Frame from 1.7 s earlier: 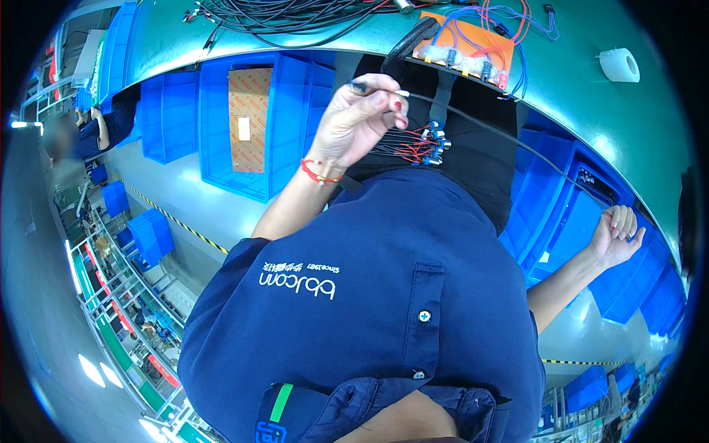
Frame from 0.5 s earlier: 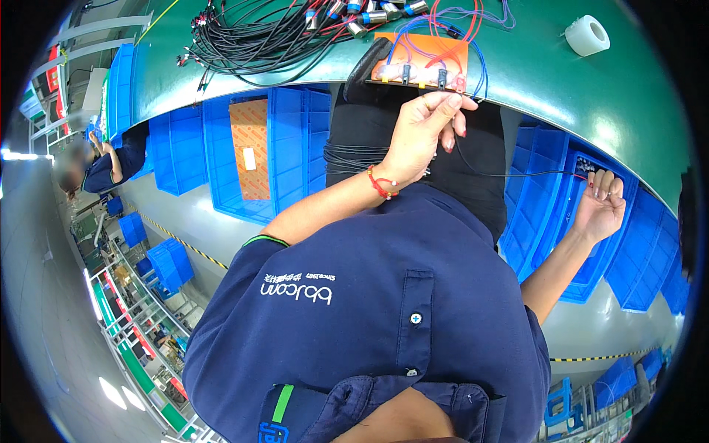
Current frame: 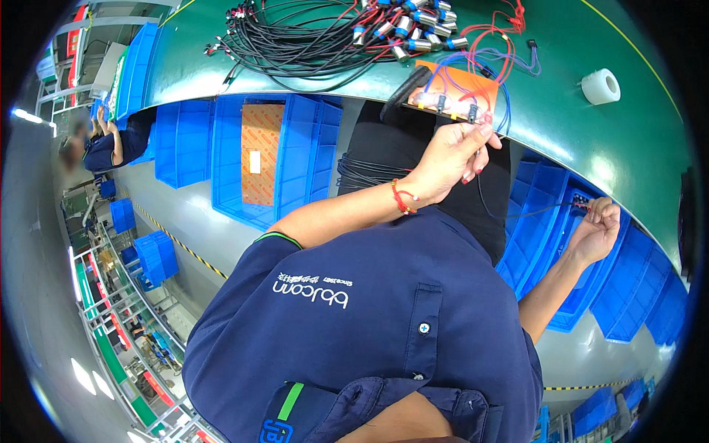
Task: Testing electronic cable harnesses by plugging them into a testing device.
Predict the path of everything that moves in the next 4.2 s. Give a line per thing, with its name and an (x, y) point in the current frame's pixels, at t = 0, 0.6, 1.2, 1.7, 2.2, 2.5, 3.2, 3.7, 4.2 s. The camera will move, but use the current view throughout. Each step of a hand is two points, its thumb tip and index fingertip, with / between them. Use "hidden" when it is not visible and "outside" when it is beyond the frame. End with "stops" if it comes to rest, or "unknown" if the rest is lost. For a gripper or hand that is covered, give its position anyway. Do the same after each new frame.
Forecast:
black cable harness with metal switch: (504, 217) (322, 101) hidden hidden hidden hidden hidden hidden hidden
black cable harness with metal switch: hidden hidden hidden (380, 175) (459, 138) (514, 162) (508, 221) (519, 215) (516, 216)
left hand: (488, 125)/(497, 149) (152, 69)/(173, 51) (383, 157)/(388, 151) (403, 171)/(400, 169) (389, 136)/(401, 130) (406, 124)/(424, 118) (475, 133)/(494, 151) (472, 125)/(495, 141) (482, 113)/(503, 140)
right hand: (609, 214)/(604, 217) (555, 95)/(539, 107) outside (387, 90)/(381, 72) (618, 214)/(612, 205) (639, 251)/(633, 250) (613, 240)/(610, 231) (610, 233)/(606, 230) (611, 227)/(608, 230)

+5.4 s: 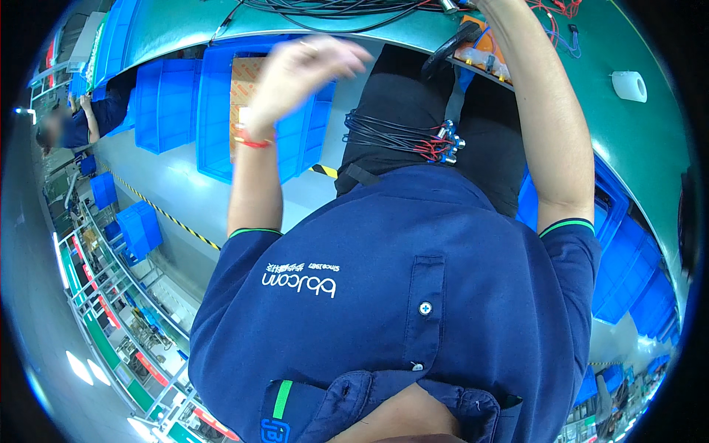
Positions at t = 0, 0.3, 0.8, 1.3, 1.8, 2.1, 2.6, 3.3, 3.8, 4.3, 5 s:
black cable harness with metal switch: hidden hidden (459, 132) (536, 136) (530, 200) (532, 196) (535, 219) (532, 181) (466, 111) (372, 1) hidden
left hand: (348, 62)/(355, 64) (418, 127)/(417, 119) (437, 131)/(448, 124) (461, 98)/(473, 95) (512, 108)/(522, 127) (516, 111)/(524, 123) (507, 98)/(523, 110) (528, 96)/(534, 121) (288, 4)/(333, 11) (293, 20)/(323, 17) (429, 125)/(428, 121)
right hand: outside outside (501, 159)/(494, 147) (635, 234)/(634, 228) (621, 245)/(617, 243) (621, 231)/(617, 230) (620, 217)/(616, 216) (620, 204)/(616, 207) (640, 150)/(637, 143) outside (442, 85)/(439, 53)

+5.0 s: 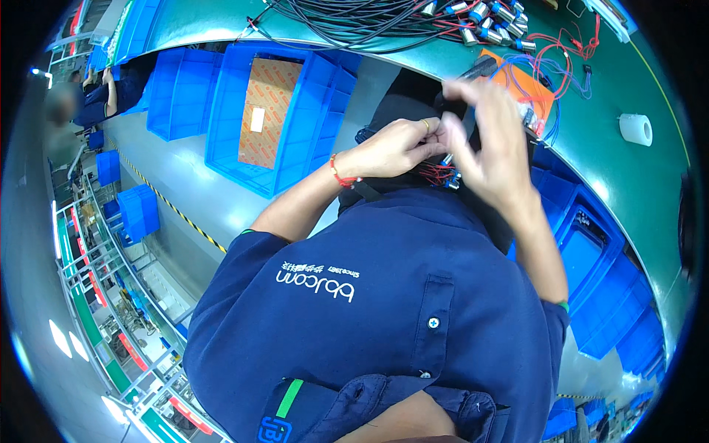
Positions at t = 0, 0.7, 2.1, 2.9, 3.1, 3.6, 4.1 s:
black cable harness with metal switch: (408, 150) (546, 165) (527, 211) (529, 198) (536, 201) (443, 66) (399, 17)
left hand: (438, 150)/(437, 145) (473, 119)/(489, 112) (521, 128)/(532, 146) (535, 134)/(537, 154) (532, 146)/(530, 169) outside (336, 24)/(339, 10)
right hand: (456, 114)/(457, 84) (627, 284)/(625, 275) (603, 234)/(598, 228) (608, 229)/(601, 230) (609, 230)/(604, 232) (638, 153)/(632, 136) outside

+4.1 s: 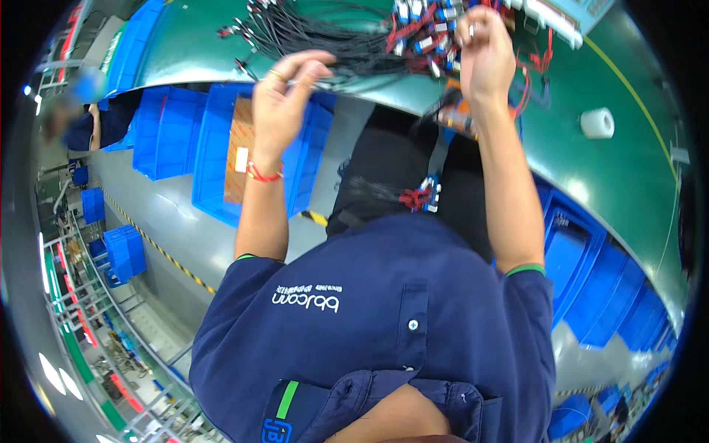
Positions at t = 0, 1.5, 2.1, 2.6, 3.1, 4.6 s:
black cable harness with metal switch: hidden (385, 191) (467, 173) (498, 227) (496, 228) (497, 218)
left hand: (318, 72)/(319, 58) (407, 194)/(410, 197) (361, 145)/(375, 138) (487, 164)/(494, 174) (492, 157)/(505, 174) (492, 143)/(504, 161)
right hand: (478, 22)/(469, 22) (428, 200)/(426, 204) (596, 235)/(584, 241) (583, 235)/(575, 232) (575, 215)/(566, 215) (577, 222)/(572, 226)

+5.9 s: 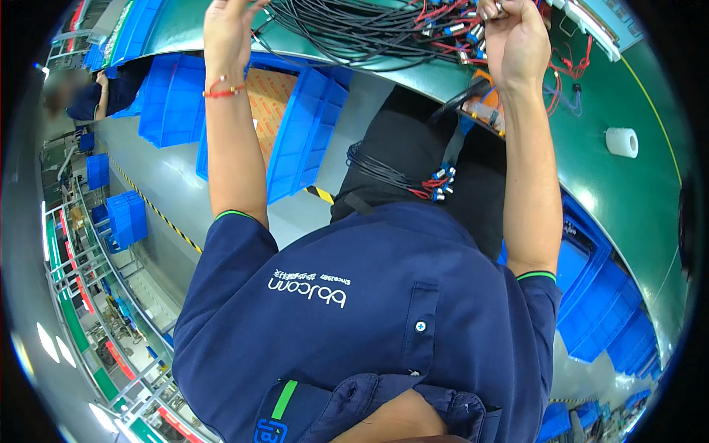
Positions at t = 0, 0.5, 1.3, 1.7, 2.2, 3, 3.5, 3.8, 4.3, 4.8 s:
black cable harness with metal switch: hidden hidden (499, 166) (542, 184) (507, 227) (512, 217) (507, 240) (493, 214) (361, 31) (365, 34)
left hand: outside (425, 185)/(424, 179) (452, 151)/(461, 148) (474, 142)/(492, 133) (506, 155)/(512, 169) (513, 148)/(517, 164) (522, 147)/(523, 168) (458, 115)/(466, 135) (268, 3)/outside (252, 31)/(232, 27)
right hand: outside/(516, 9) outside/(483, 3) (609, 243)/(603, 238) (609, 293)/(608, 285) (588, 251)/(584, 250) (590, 234)/(585, 236) (604, 248)/(601, 247) (616, 234)/(614, 227) (505, 11)/(497, 7) outside

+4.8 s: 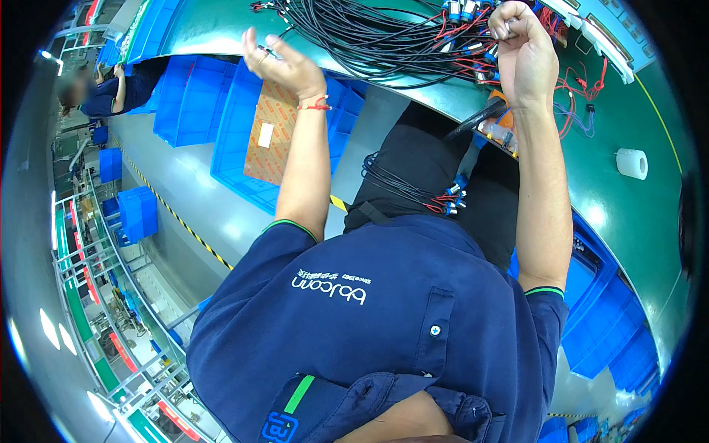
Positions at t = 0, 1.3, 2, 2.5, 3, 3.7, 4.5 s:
black cable harness with metal switch: hidden hidden (414, 199) (451, 214) (521, 188) (533, 251) (518, 256)
left hand: (273, 38)/(252, 33) (374, 106)/(369, 96) (459, 220)/(452, 214) (509, 242)/(502, 234) (489, 177)/(495, 172) (517, 178)/(528, 188) (522, 173)/(537, 192)

